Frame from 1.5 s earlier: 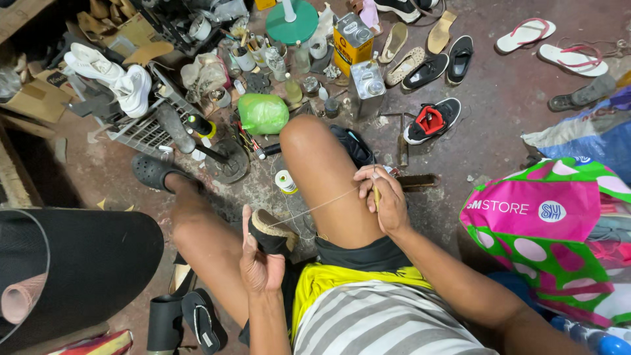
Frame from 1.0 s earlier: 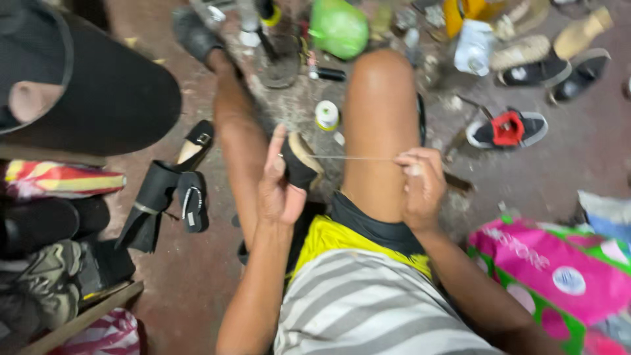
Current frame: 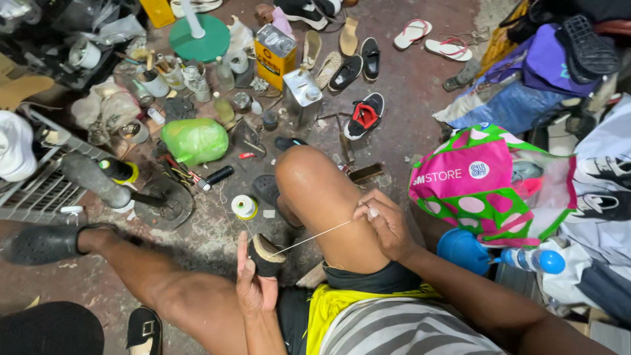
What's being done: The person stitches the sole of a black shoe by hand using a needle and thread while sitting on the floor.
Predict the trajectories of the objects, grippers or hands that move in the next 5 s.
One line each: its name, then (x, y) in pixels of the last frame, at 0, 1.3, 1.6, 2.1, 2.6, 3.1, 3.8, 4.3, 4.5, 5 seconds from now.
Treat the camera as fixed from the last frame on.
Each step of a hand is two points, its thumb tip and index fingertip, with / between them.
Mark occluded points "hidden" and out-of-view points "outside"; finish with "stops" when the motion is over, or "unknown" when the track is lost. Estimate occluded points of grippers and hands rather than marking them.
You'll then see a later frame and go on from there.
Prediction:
black buckled shoe with tan sole: (265, 255) (264, 251) (265, 250) (258, 251) (258, 256) (259, 249) (271, 253) (271, 244) stops
brass-handled stitching awl: hidden (335, 249) (337, 246) (324, 239) hidden hidden (351, 218) (353, 214) stops
white stitching thread: (315, 236) (296, 251) (300, 248) (317, 229) (219, 266) (231, 290) (246, 318) (253, 302) (256, 295) (264, 275)
left hand: (250, 263)/(246, 233) (274, 261)/(244, 229) (282, 258)/(249, 230) (302, 259)/(258, 231) (310, 262)/(266, 232) (307, 251)/(270, 225) (171, 344)/(166, 335) (287, 267)/(269, 256) (278, 276)/(272, 266) (225, 286)/(234, 284)
right hand: (372, 208)/(358, 217) (313, 252)/(299, 242) (321, 246)/(302, 238) (327, 240)/(307, 233) (330, 245)/(315, 238) (315, 241)/(315, 232) (338, 227)/(332, 228) (340, 221)/(332, 221) (340, 224)/(332, 224) (338, 224)/(332, 226)

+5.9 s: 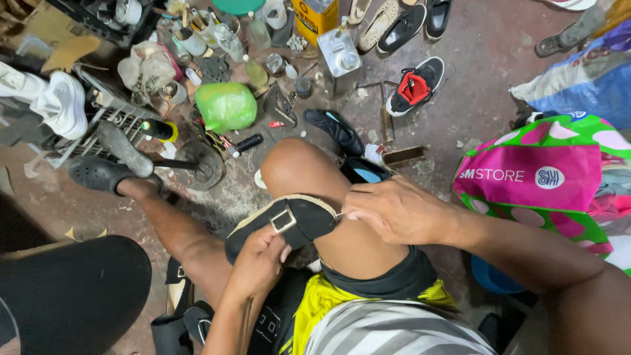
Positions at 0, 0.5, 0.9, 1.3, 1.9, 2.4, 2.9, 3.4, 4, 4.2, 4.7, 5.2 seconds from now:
black buckled shoe with tan sole: (281, 223) (279, 225) (281, 226) (281, 228) (284, 228) (283, 224) (280, 221) (276, 218) (283, 229) (278, 235) (269, 232) (270, 237)
left hand: (283, 238)/(289, 248) (288, 237)/(293, 248) (293, 237)/(288, 258) (292, 238)/(299, 249) (297, 240)/(291, 257) (293, 240)/(300, 240) (286, 235)/(293, 234) (280, 232)/(286, 227) (284, 239)/(293, 237) (281, 243)/(288, 252) (280, 244)/(286, 236) (284, 252)/(285, 257)
right hand: (354, 219)/(351, 216) (344, 228)/(344, 220) (341, 229)/(344, 215) (341, 226)/(337, 210) (338, 229)/(340, 219) (336, 230)/(348, 207) (333, 227)/(345, 209) (332, 233)/(353, 210) (343, 229)/(343, 212) (336, 229)/(341, 214) stops

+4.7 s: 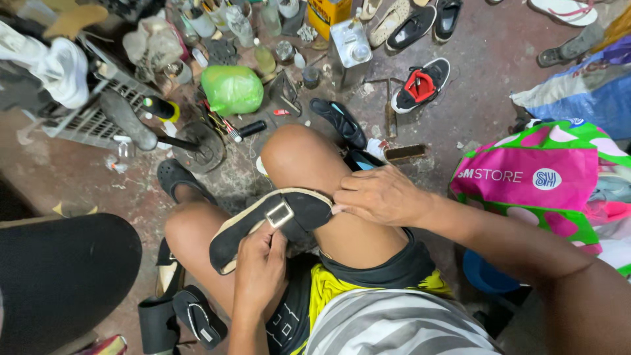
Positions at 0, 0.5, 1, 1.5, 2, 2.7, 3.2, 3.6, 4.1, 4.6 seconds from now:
black buckled shoe with tan sole: (271, 219) (272, 224) (266, 212) (261, 218) (260, 216) (262, 206) (266, 212) (270, 215) (267, 226) (264, 229)
brass-handled stitching awl: hidden hidden hidden (334, 200) (340, 204) (358, 194) (376, 195) (370, 202) (366, 218) (488, 95)
white stitching thread: hidden hidden hidden (326, 204) (328, 209) (340, 199) (324, 191) (348, 215) (340, 229) (365, 187)
left hand: (281, 232)/(287, 225) (284, 241)/(284, 245) (264, 232)/(258, 221) (325, 218)/(301, 193) (325, 217)/(302, 194) (327, 216)/(308, 191) (316, 193)/(313, 190) (340, 223)/(338, 189) (359, 230)/(336, 179) (370, 232)/(330, 177)
right hand: (338, 214)/(343, 200) (337, 217)/(347, 202) (342, 201)/(338, 192) (347, 202)/(339, 193) (353, 198)/(332, 204) (370, 197)/(359, 192) (371, 218)/(353, 197) (352, 212)/(355, 208) (347, 232)/(344, 220) (475, 74)/(468, 80)

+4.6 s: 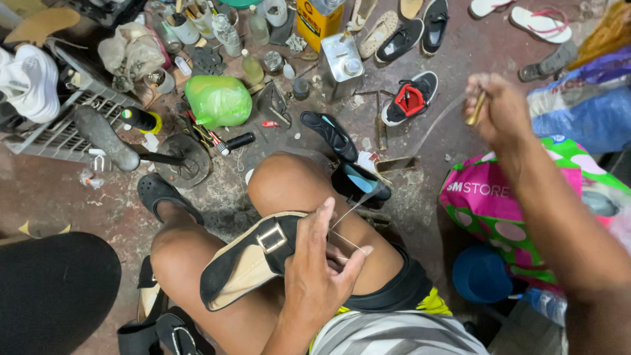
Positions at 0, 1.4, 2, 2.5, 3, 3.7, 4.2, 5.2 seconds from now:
black buckled shoe with tan sole: (261, 251) (266, 240) (274, 229) (269, 238) (267, 235) (277, 236) (268, 240) (277, 242)
brass-handled stitching awl: (476, 108) (348, 223) (352, 212) (345, 218) (348, 218) (355, 221) (358, 223) (352, 217)
white stitching thread: (360, 202) (333, 219) (337, 208) (194, 297) (192, 286) (242, 269) (248, 270) (199, 289)
left hand: (367, 250)/(327, 198) (282, 268)/(267, 257) (232, 287)/(238, 281) (181, 319)/(179, 303) (249, 265)/(244, 258) (232, 277)/(227, 280) (229, 268)/(230, 282) (256, 268)/(246, 295)
right hand: (464, 88)/(457, 93) (320, 244)/(317, 205) (325, 232)/(325, 199) (320, 236)/(319, 203) (321, 237)/(319, 204) (328, 240)/(326, 201) (331, 259)/(325, 197) (322, 238)/(323, 212)

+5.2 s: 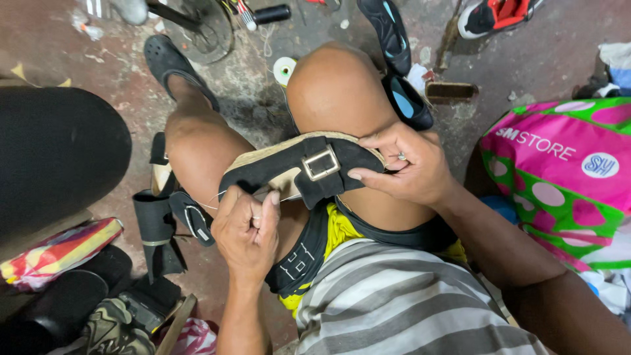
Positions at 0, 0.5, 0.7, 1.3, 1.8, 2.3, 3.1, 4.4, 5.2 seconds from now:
black buckled shoe with tan sole: (302, 168) (283, 168) (255, 161) (240, 153) (263, 164) (236, 124) (227, 111) (216, 44) (294, 79)
brass-handled stitching awl: (402, 158) (448, 127) (465, 116) (415, 119) (314, 160) (391, 49) hidden hidden hidden
white stitching thread: (205, 204) (205, 196) (373, 109) (321, 112) (373, 131) (342, 133) (315, 90) (294, 20) (333, 132)
left hand: (274, 193)/(258, 220) (326, 183)/(280, 138) (253, 185)/(230, 135) (229, 174)/(214, 136) (257, 174)/(242, 137) (227, 141)/(212, 109) (220, 104)/(212, 97) (187, 19)/(161, 16) (291, 96)/(274, 76)
right hand: (356, 174)/(368, 144) (377, 156)/(381, 140) (440, 124)/(445, 127) (386, 122)/(392, 102) (282, 187)/(256, 140) (343, 69)/(333, 32) outside outside (384, 57)/(376, 21)

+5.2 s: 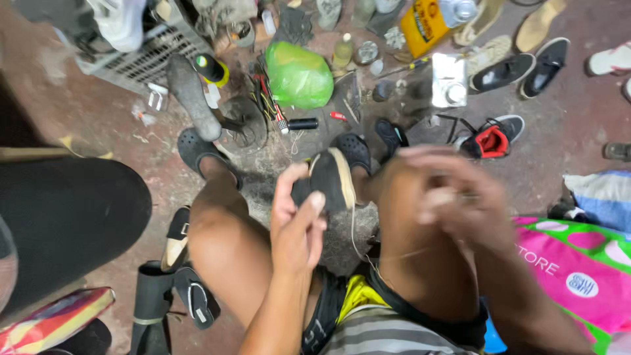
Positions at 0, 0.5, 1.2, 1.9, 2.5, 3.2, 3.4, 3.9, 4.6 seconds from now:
black buckled shoe with tan sole: (325, 181) (303, 210) (303, 246) (298, 240) (296, 239) (297, 242) (302, 229) (306, 228) (305, 234)
brass-handled stitching awl: hidden (444, 247) (419, 297) (408, 304) (381, 288) (370, 286) hidden hidden hidden
white stitching thread: (355, 242) (389, 223) (377, 267) (390, 261) (388, 263) (392, 256) (399, 249) (406, 240) (415, 254)
left hand: (321, 199)/(307, 172) (324, 222)/(307, 192) (338, 287)/(301, 229) (343, 284)/(303, 233) (345, 285)/(303, 236) (349, 289)/(309, 237) (350, 284)/(315, 229) (353, 267)/(330, 225) (356, 270)/(338, 231)
right hand: (421, 205)/(418, 167) (417, 243)/(415, 239) (399, 285)/(391, 272) (386, 291)/(368, 276) (400, 306)/(368, 281) (386, 288)/(371, 282) (387, 292)/(372, 276) (400, 290)/(382, 272) (381, 286)/(384, 274)

